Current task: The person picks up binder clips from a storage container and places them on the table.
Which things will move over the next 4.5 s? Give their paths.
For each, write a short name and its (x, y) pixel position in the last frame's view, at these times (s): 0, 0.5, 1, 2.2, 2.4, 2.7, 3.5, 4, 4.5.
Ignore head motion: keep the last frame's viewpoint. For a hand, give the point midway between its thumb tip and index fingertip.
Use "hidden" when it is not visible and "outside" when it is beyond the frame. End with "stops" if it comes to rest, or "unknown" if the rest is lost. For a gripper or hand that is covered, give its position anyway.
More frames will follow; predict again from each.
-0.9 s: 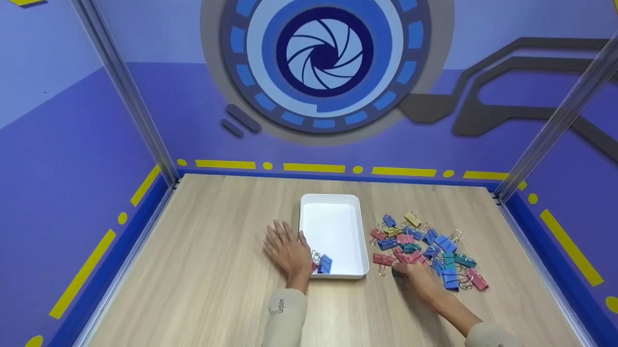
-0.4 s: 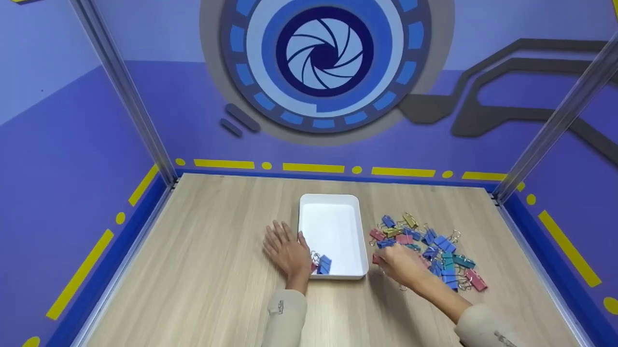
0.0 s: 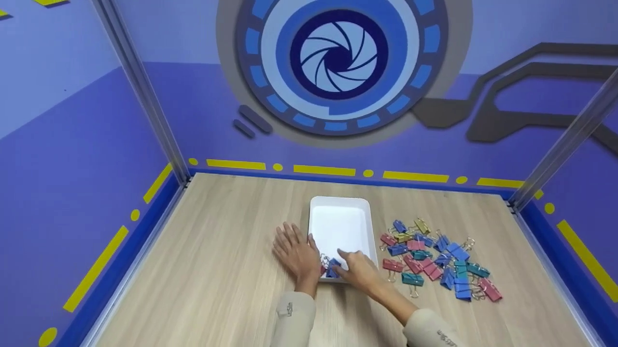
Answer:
blue binder clip: (333, 268) (334, 266) (348, 265) (375, 260) (395, 276) (422, 295) (430, 288) (433, 289) (436, 290)
right hand: (339, 261) (333, 266) (354, 268) (380, 260) (399, 275) (427, 296) (434, 287) (409, 279) (348, 263)

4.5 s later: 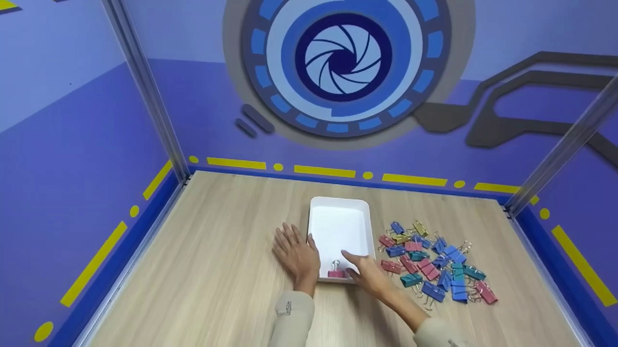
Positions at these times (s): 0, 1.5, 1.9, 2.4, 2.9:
pink binder clip: (336, 274) (343, 267) (372, 258) (406, 294) (413, 302)
right hand: (347, 263) (344, 269) (370, 264) (402, 297) (412, 304)

